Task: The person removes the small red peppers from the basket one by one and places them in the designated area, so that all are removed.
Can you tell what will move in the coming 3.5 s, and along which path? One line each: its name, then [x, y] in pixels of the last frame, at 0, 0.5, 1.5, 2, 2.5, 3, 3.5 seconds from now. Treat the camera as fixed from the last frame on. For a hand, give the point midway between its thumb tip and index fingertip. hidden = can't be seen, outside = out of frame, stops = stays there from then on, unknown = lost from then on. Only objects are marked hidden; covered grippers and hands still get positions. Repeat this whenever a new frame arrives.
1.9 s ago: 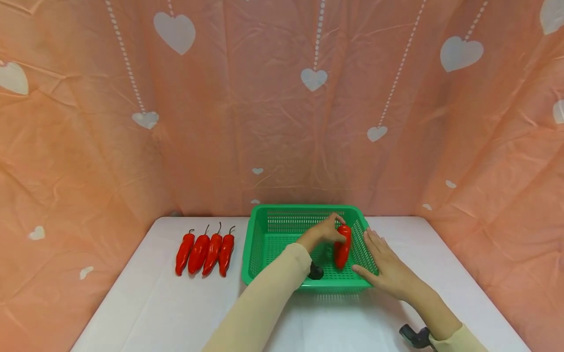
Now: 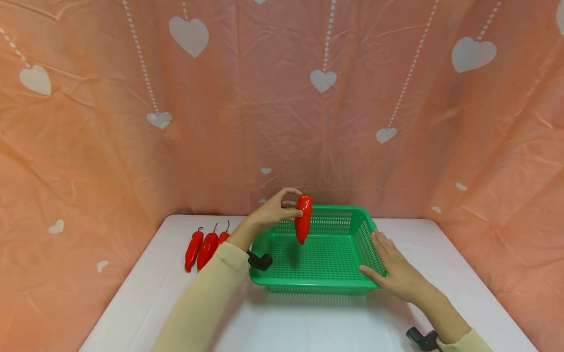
small red pepper: [303, 219] [272, 216] [224, 222] [196, 229] [181, 240] [179, 247] [181, 248]
left hand: [299, 203] [267, 202] [219, 209] [191, 215] [177, 226] [175, 232] [177, 235]

